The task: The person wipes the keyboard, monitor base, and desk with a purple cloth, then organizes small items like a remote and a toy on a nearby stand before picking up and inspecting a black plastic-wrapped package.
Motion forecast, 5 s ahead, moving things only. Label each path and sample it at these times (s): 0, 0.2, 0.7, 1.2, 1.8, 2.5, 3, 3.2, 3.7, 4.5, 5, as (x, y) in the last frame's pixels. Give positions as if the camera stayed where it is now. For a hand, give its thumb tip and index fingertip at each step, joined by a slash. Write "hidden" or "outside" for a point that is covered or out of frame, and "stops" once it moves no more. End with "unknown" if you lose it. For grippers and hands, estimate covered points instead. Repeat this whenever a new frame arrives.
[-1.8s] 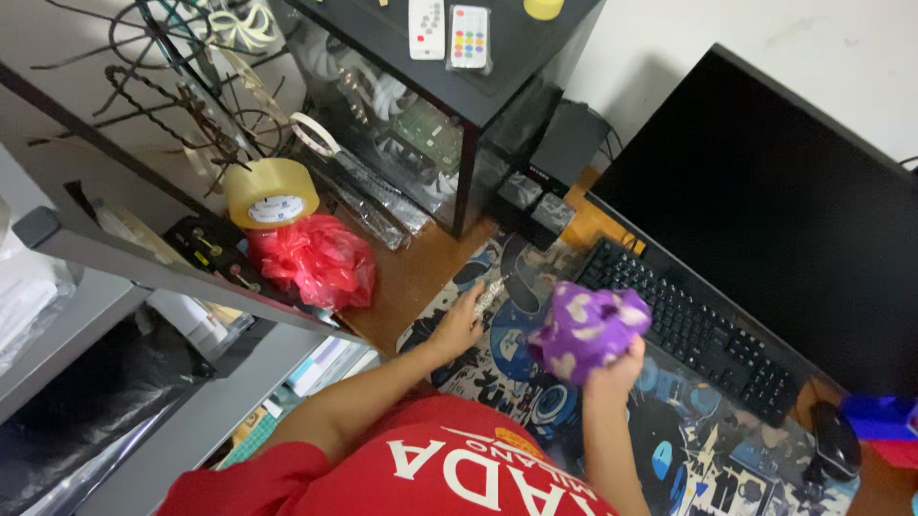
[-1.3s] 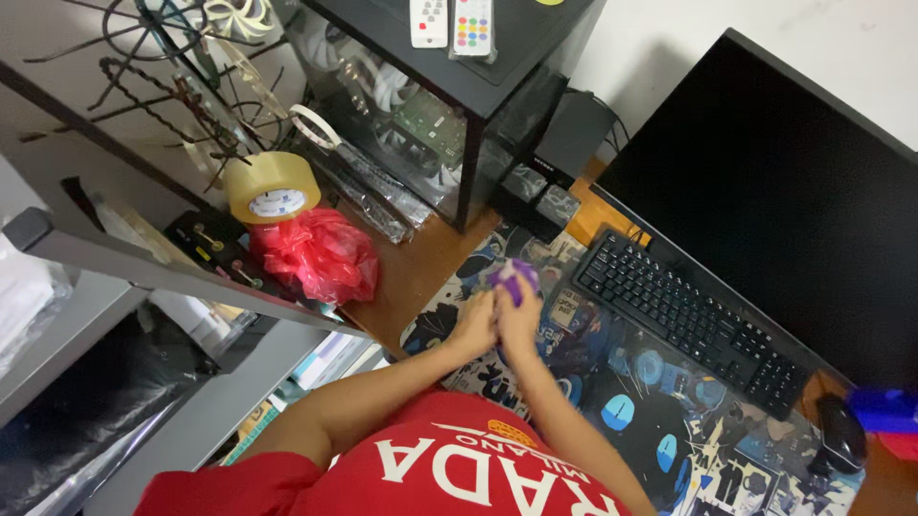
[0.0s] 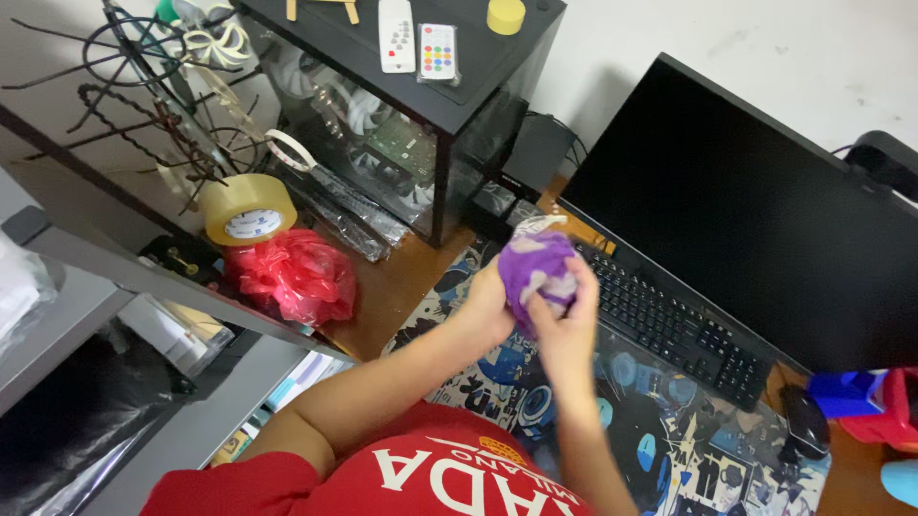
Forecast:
purple cloth with white hearts: (538, 272) (551, 271) (566, 259) (653, 286) (581, 287) (587, 285) (588, 295) (622, 321) (587, 294) (592, 274) (609, 250)
white tiger figurine: (534, 228) (522, 256) (527, 250) (540, 247) (538, 238) (549, 247) (552, 260) (545, 257) (569, 254) (472, 315) (462, 334)
small round yellow container: (505, 14) (505, 14) (505, 14) (505, 14) (505, 14) (505, 14) (505, 14) (505, 14) (505, 14) (505, 14) (522, 5)
left hand: (510, 252)/(530, 251) (516, 260)/(538, 261) (520, 257)/(543, 251) (524, 242)/(553, 236) (522, 239)/(550, 236) (540, 259)/(557, 252) (540, 263)/(562, 258) (537, 259)/(554, 254) (557, 290)/(563, 274) (483, 320)/(458, 290) (519, 14)/outside
right hand: (552, 291)/(581, 263) (557, 290)/(578, 271) (569, 283)/(595, 265) (646, 293)/(661, 266) (571, 301)/(590, 276) (569, 295)/(576, 259) (576, 301)/(574, 268) (646, 303)/(633, 280) (575, 304)/(595, 288) (631, 253)/(605, 234) (652, 232)/(621, 213)

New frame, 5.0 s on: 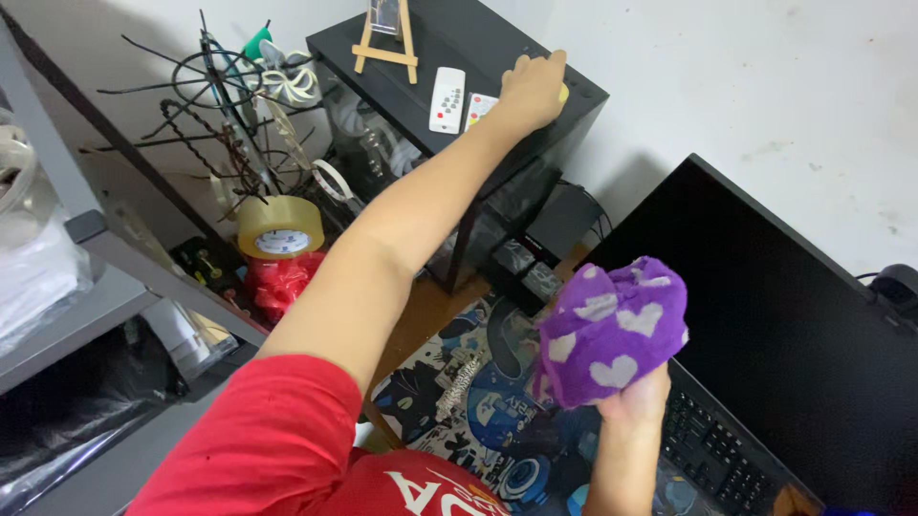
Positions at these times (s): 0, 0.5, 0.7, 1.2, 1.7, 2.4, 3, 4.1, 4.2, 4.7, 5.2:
purple cloth with white hearts: (612, 331) (558, 317) (534, 330) (598, 210) (589, 123) (523, 237) (565, 333) (588, 359) (595, 361) (611, 378) (619, 402)
small round yellow container: (561, 93) (522, 243) (505, 311) (426, 372) stops
white remote with grey buttons: (448, 99) (448, 99) (448, 99) (448, 99) (448, 99) (497, 178) (555, 270) (573, 330) (578, 341) (586, 360) (583, 400)
left hand: (557, 100)/(559, 60) (548, 336)/(582, 253) (502, 339)/(500, 256) (435, 383)/(435, 352) (462, 119)/(414, 67) (441, 143)/(495, 120) (519, 220)/(570, 213) (565, 285)/(613, 289) (567, 286)/(613, 293) (594, 309)/(632, 325) (626, 317)/(665, 359)
right hand: (658, 322)/(629, 297) (559, 305)/(571, 287) (553, 290)/(547, 280) (619, 179)/(647, 144) (596, 72)/(603, 32) (510, 229)/(542, 178) (579, 289)/(596, 272) (603, 317)/(635, 300) (616, 315)/(639, 294) (652, 324)/(661, 316) (656, 348)/(683, 341)

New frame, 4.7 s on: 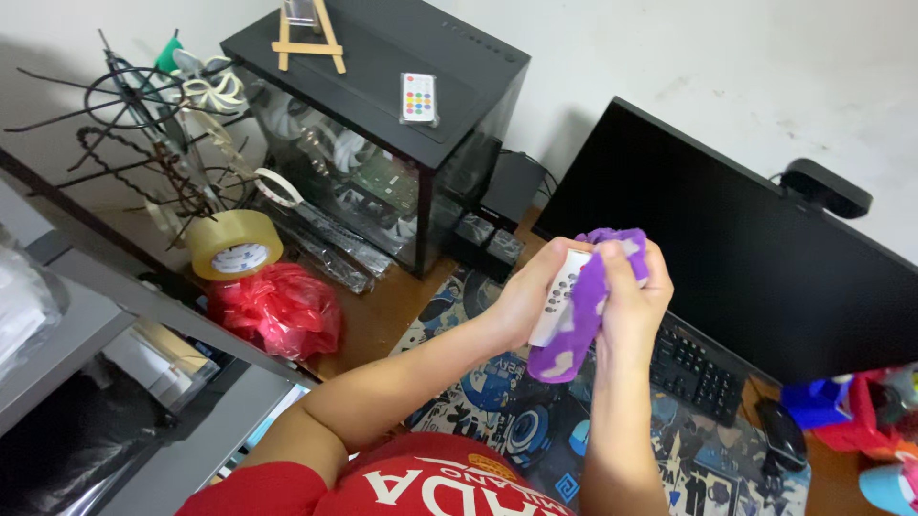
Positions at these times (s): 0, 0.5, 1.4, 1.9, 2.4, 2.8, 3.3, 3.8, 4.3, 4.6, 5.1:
purple cloth with white hearts: (584, 302) (595, 322) (575, 367) (582, 378) (646, 354) (602, 317) (582, 218) (544, 286) (589, 192) (574, 50) outside
white remote with grey buttons: (559, 295) (564, 330) (589, 300) (543, 331) (482, 386) (486, 375) stops
small remote with colorful buttons: (417, 97) (417, 97) (417, 97) (417, 97) (417, 97) (417, 97) (519, 163) (521, 260) (498, 305) (509, 330) (486, 299)
left hand: (557, 246)/(593, 254) (586, 247)/(626, 277) (566, 236)/(618, 253) (541, 289)/(540, 299) (517, 349)/(512, 343) (442, 121)/(383, 61) (500, 204)/(474, 136) (519, 286)/(511, 229) (494, 322)/(498, 286) (503, 328)/(501, 316) (399, 59)/(328, 7)
right hand: (609, 247)/(615, 238) (616, 267)/(637, 256) (632, 321)/(627, 301) (617, 335)/(632, 322) (679, 301)/(652, 289) (643, 287)/(615, 270) (624, 204)/(597, 171) (550, 232)/(577, 219) (611, 171)/(627, 137) (606, 14)/outside outside

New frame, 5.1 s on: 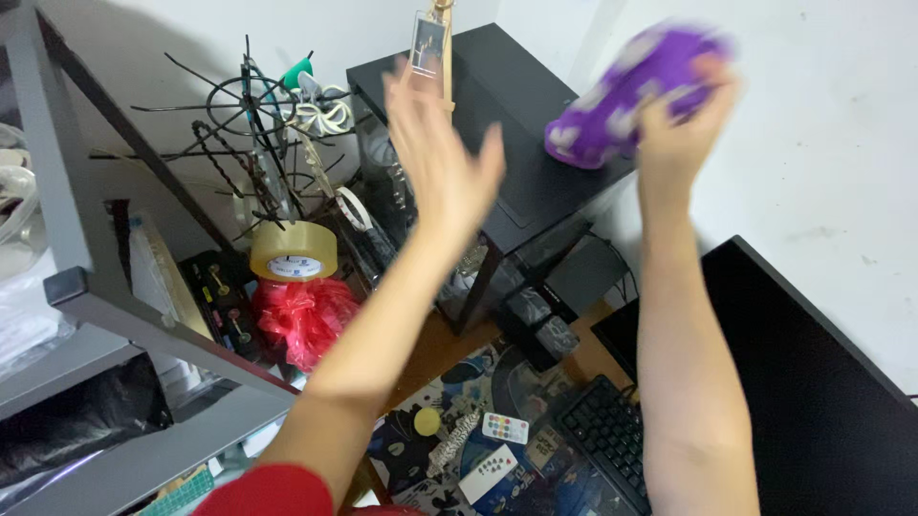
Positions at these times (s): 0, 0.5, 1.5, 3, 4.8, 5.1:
purple cloth with white hearts: (638, 93) (557, 153) (351, 41) (483, 25) (568, 184) (609, 241)
mini wooden easel with keychain: (433, 60) (426, 47) (399, 322) (376, 301) (448, 66) hidden
left hand: (496, 144)/(438, 84) (444, 80)/(383, 7) (416, 340)/(368, 287) (404, 320)/(352, 277) (467, 73)/(433, 39) (420, 176)/(398, 166)
right hand: (649, 100)/(686, 71) (535, 183)/(575, 145) (359, 70)/(354, 7) (489, 52)/(481, 8) (566, 221)/(572, 172) (612, 248)/(620, 211)

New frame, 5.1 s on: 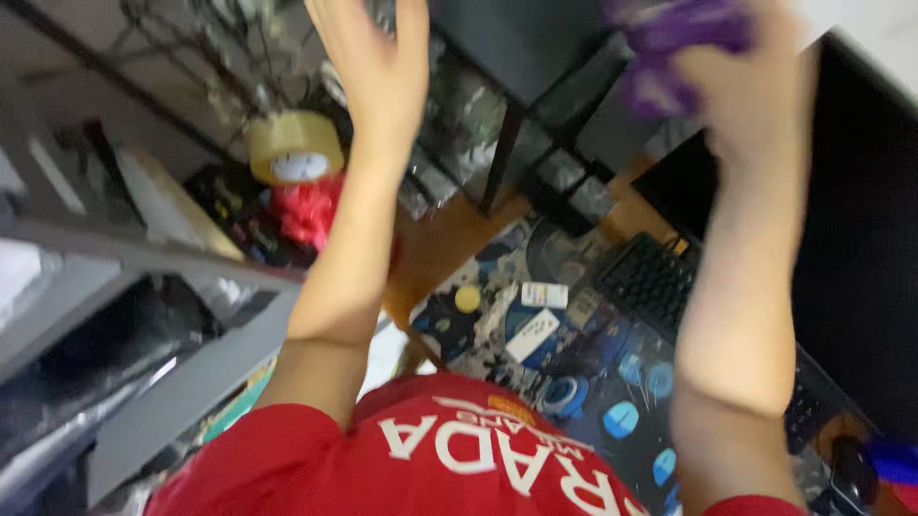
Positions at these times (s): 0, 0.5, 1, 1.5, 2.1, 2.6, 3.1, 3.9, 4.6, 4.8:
purple cloth with white hearts: (674, 46) (571, 379) (571, 395) stops
white tiger figurine: (496, 312) (496, 312) (493, 307) (562, 101) outside hidden hidden outside stops
small round yellow container: (466, 297) (472, 304) (456, 310) (457, 307) (450, 186) hidden hidden outside stops
white remote with grey buttons: (531, 335) (531, 335) (531, 335) (531, 335) (531, 335) (531, 335) (534, 332) (764, 119) hidden hidden
small remote with colorful buttons: (544, 294) (544, 294) (544, 294) (544, 294) (544, 294) (544, 294) (544, 294) (628, 169) hidden hidden
left hand: (412, 2)/outside (462, 324)/(478, 297) (456, 326)/(461, 295) (457, 325)/(460, 289) (462, 199)/(428, 152) unknown
right hand: (675, 59)/outside (574, 398)/(580, 356) (475, 353)/(475, 326) (549, 185)/(556, 158) outside (588, 306)/(594, 287) (514, 335)/(563, 317) (728, 145)/(796, 68) outside outside

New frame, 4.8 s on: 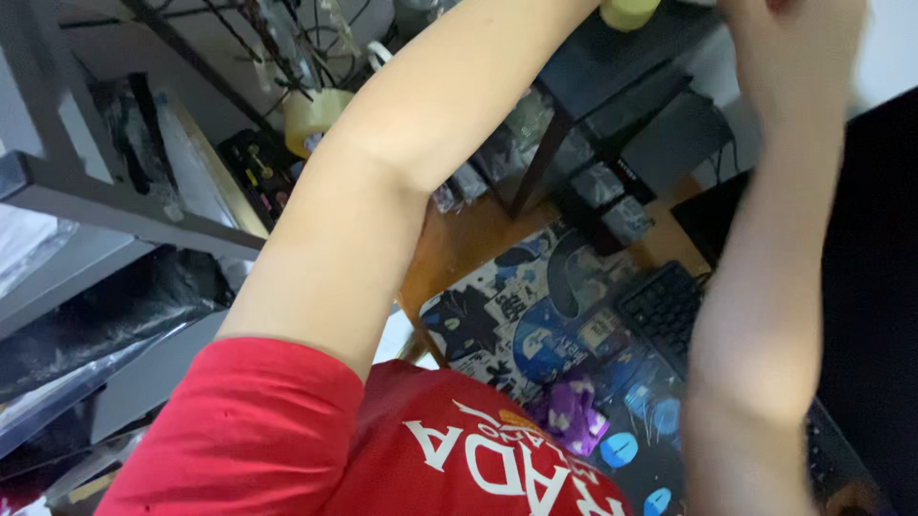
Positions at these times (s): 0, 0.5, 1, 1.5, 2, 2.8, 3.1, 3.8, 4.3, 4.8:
purple cloth with white hearts: (571, 413) (551, 398) (557, 228) (489, 290) (529, 262) (436, 270) (483, 241) (488, 254) (485, 243) (483, 224)
blue patterned desk mat: (617, 416) (617, 416) (617, 416) (528, 419) (560, 420) (555, 390) (564, 382) (549, 336) stops
long black plastic-wrapped packages: (459, 186) (459, 186) (459, 186) (459, 186) (459, 186) (459, 186) (459, 186) (425, 136) (438, 142) (435, 287)
right hand: outside (552, 426)/(562, 402) (517, 235)/(537, 211) (518, 265)/(512, 253) (475, 276)/(479, 239) (405, 300)/(384, 283) (457, 262)/(444, 239) (463, 286)/(466, 249) (480, 248)/(487, 233) (469, 254)/(463, 224)

